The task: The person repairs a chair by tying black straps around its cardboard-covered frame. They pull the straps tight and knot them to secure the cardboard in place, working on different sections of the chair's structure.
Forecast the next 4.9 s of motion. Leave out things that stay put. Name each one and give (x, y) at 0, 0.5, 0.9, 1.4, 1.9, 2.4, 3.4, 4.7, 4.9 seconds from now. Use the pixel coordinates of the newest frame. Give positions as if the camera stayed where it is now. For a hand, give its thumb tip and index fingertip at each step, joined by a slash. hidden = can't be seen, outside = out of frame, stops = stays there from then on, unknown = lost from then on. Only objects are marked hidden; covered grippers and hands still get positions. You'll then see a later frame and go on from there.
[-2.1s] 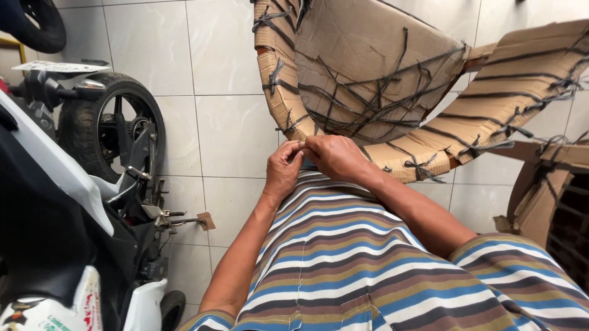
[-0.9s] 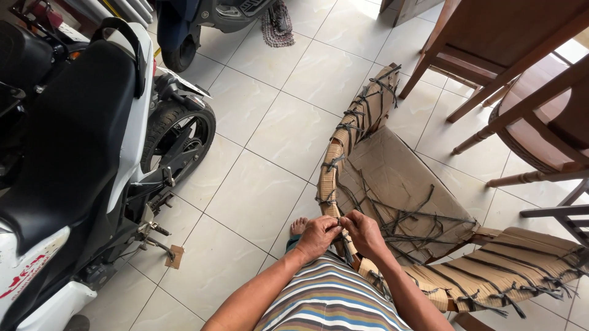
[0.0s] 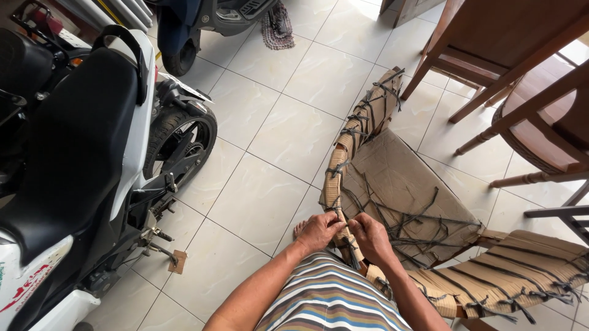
black plastic strap: (346, 223) (336, 211) (338, 213) (338, 218) (334, 217) (337, 224) stops
left hand: (344, 225)/(343, 225) (336, 219)/(338, 221) (339, 214)/(337, 220) (338, 208)/(334, 217) (335, 206)/(333, 213) (331, 226)/(331, 220) (338, 229)/(331, 232) (319, 232)/(319, 239) (320, 231)/(319, 239)
right hand: (352, 223)/(353, 228) (342, 217)/(342, 212) (347, 219)/(346, 210) (340, 225)/(340, 216) (335, 225)/(339, 225) (337, 226)/(336, 228) (336, 222)/(335, 224) (347, 226)/(346, 231) (347, 226)/(347, 231)

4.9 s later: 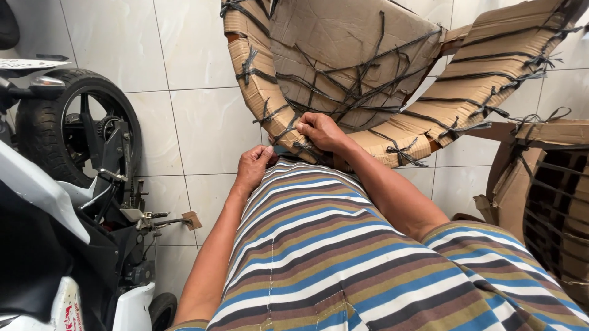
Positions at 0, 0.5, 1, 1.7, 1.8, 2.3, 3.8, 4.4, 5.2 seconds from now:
black plastic strap: (283, 134) (287, 133) (288, 129) (292, 126) (291, 128) (287, 128) (279, 123) (278, 126) (283, 129)
left hand: (273, 147)/(277, 154) (272, 147)/(276, 153) (271, 141)/(273, 148) (267, 128)/(276, 134) (274, 129)/(278, 132) (284, 132)/(284, 130) (276, 134)/(263, 112) (273, 134)/(262, 114) (275, 134)/(273, 134)
right hand: (296, 128)/(299, 131) (297, 126)/(300, 129) (296, 122)/(300, 125) (302, 122)/(306, 125) (301, 123)/(305, 125) (277, 115)/(276, 112) (280, 127)/(278, 121) (279, 132)/(277, 128) (280, 130)/(280, 131)

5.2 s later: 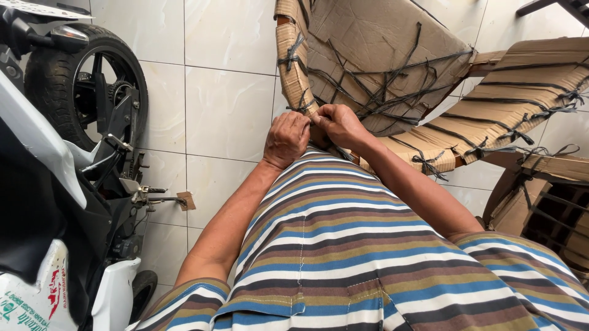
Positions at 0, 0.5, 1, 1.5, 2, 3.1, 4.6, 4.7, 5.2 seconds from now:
left hand: (309, 124)/(307, 123) (309, 125)/(307, 123) (304, 127)/(302, 130) (312, 132)/(305, 124) (312, 126)/(312, 120) (308, 91)/(278, 81) (307, 92)/(281, 81) stops
right hand: (314, 120)/(313, 122) (314, 122)/(314, 122) (318, 120)/(320, 121) (321, 123)/(323, 123) (324, 121)/(326, 124) (471, 129)/(511, 121) (476, 133)/(482, 125) (474, 133)/(483, 124) (498, 122)/(525, 101)

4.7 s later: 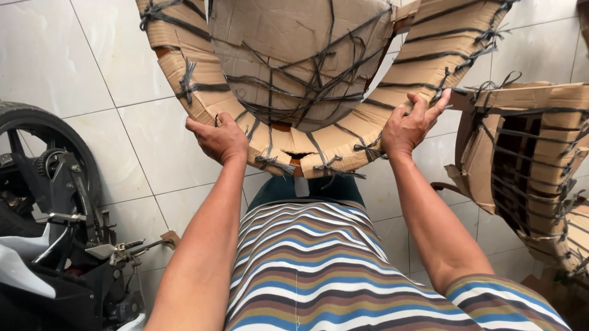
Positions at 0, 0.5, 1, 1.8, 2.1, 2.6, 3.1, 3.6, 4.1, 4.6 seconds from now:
cardboard-wrapped armchair with curved back: (306, 69) (314, 58) (309, 52) (317, 52) (325, 63) (320, 89) stops
long black plastic strap: (326, 51) (326, 51) (335, 32) (359, 13) (372, 37) (326, 142) (318, 161) (306, 135) (279, 136) (289, 147)
left hand: (222, 119)/(189, 118) (222, 121)/(191, 121) (223, 113)/(196, 115) (224, 114)/(199, 116) (225, 119)/(199, 120) (281, 138)/(255, 128) (309, 162)/(309, 181) (222, 124)/(234, 132) (170, 123)/(185, 128) (129, 142)/(126, 143)
right hand: (403, 107)/(409, 96) (414, 97)/(432, 70) (330, 34)/(330, 12) outside (375, 17)/(375, 1) (347, 153)/(336, 142) (338, 170)/(330, 159) (386, 158)/(381, 157) (377, 158)/(374, 140) (432, 156)/(430, 165)

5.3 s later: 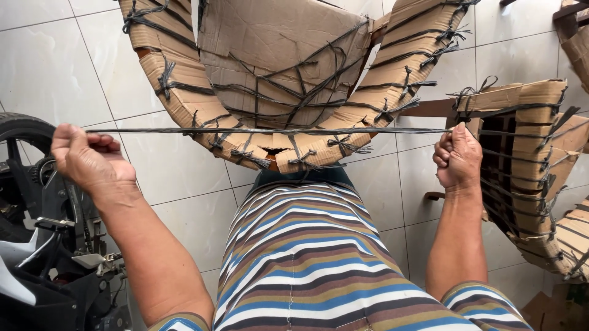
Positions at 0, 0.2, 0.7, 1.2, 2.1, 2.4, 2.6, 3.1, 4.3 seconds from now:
long black plastic strap: (271, 131) (280, 129) (285, 138) (298, 141) (321, 161) (311, 173) (323, 178) (313, 183) (331, 161)
left hand: (81, 130)/(71, 126) (96, 123)/(87, 118) (101, 112)/(90, 112) (279, 144)/(278, 126) (298, 162)/(298, 142) (286, 158)/(292, 142) (298, 196)/(306, 193) (290, 190)/(287, 189) (291, 152)/(283, 149)
right hand: (462, 122)/(452, 139) (472, 125)/(462, 139) (471, 135)/(454, 153) (322, 154)/(325, 125) (344, 150)/(338, 152) (334, 181)/(334, 193) (346, 160)/(341, 173) (343, 160)/(342, 183) (371, 172)/(369, 175)

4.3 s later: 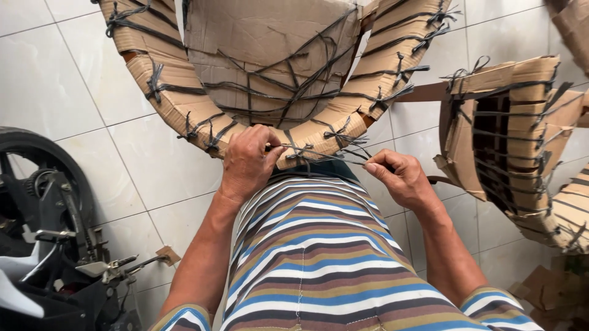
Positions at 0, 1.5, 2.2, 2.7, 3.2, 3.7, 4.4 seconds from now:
long black plastic strap: (327, 155) (345, 90) (352, 91) (353, 78) (389, 50) (419, 52) (420, 41)
left hand: (285, 149)/(277, 146) (347, 73)/(346, 74) (359, 59)/(351, 76) (339, 53)/(343, 55) (386, 19)/(390, 28) (418, 41)/(419, 47) (424, 47)/(422, 61)
right hand: (367, 164)/(365, 167) (396, 80)/(390, 84) (387, 93)/(383, 98) (393, 95)/(394, 101) (438, 57)/(431, 71) (427, 63)/(427, 70) (431, 37)/(425, 22)

